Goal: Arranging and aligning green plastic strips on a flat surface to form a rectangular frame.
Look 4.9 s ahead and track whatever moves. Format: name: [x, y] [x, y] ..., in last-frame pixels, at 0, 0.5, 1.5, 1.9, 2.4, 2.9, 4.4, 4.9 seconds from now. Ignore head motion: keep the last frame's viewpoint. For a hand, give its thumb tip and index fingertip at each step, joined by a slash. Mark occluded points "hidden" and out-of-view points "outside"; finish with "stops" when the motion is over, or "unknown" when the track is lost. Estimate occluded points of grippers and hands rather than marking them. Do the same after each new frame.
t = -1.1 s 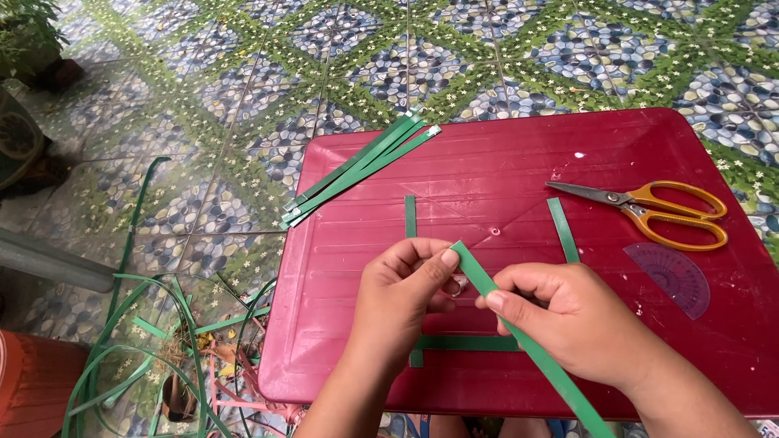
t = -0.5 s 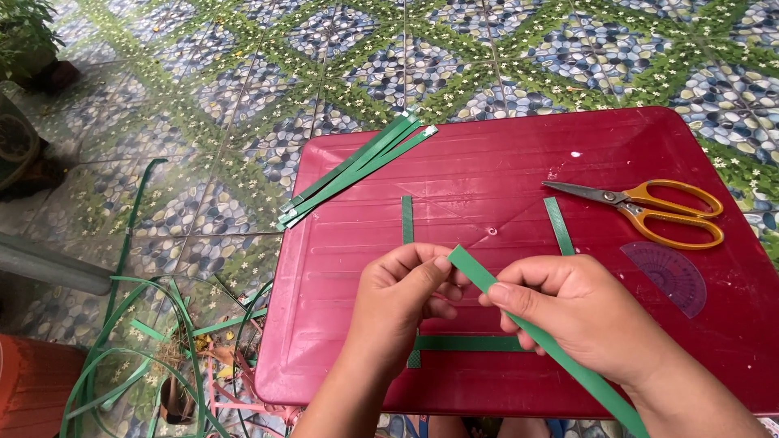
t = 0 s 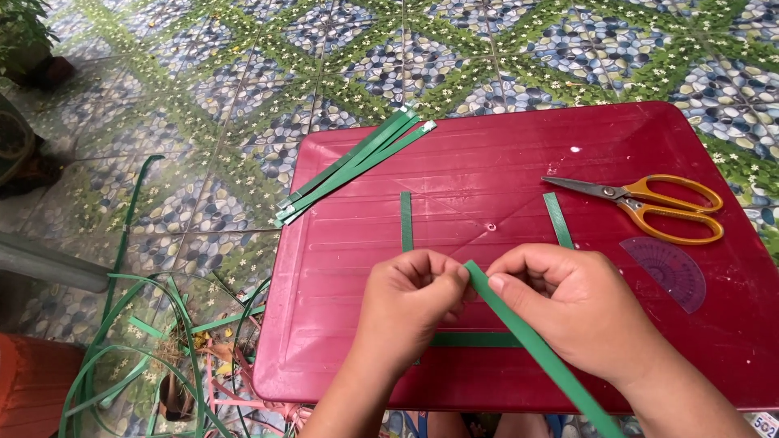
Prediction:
long green plastic strip: [540, 350] [518, 363] [507, 366] [504, 368] [503, 367] [509, 362] [511, 357] [494, 350]
left hand: [463, 272]/[461, 282] [482, 291]/[473, 308] [479, 298]/[470, 309] [476, 309]/[475, 313] [476, 311]/[475, 314] [486, 285]/[480, 295] [511, 298]/[502, 291] [515, 312]/[493, 327]
right hand: [494, 280]/[486, 292] [499, 280]/[498, 308] [503, 288]/[495, 308] [503, 294]/[494, 309] [500, 299]/[496, 312] [512, 296]/[501, 302] [514, 279]/[509, 283] [520, 280]/[514, 284]

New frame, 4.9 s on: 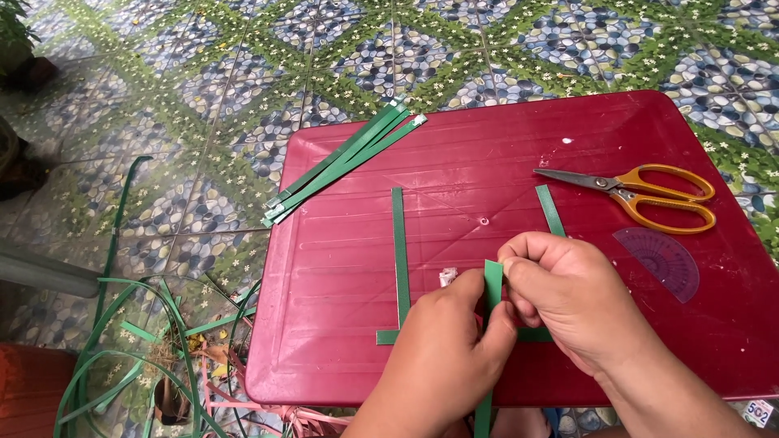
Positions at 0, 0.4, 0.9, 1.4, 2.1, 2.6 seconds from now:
long green plastic strip: [487, 347] [477, 340] [468, 332] [477, 332] [494, 327] [487, 355]
left hand: [507, 307]/[485, 323] [490, 303]/[489, 320] [485, 294]/[482, 312] [501, 297]/[490, 309] [492, 279]/[503, 273] [467, 256]/[510, 277]
right hand: [512, 275]/[505, 279] [502, 270]/[500, 279] [511, 262]/[493, 269] [501, 257]/[501, 278] [504, 257]/[502, 274] [484, 285]/[480, 289]

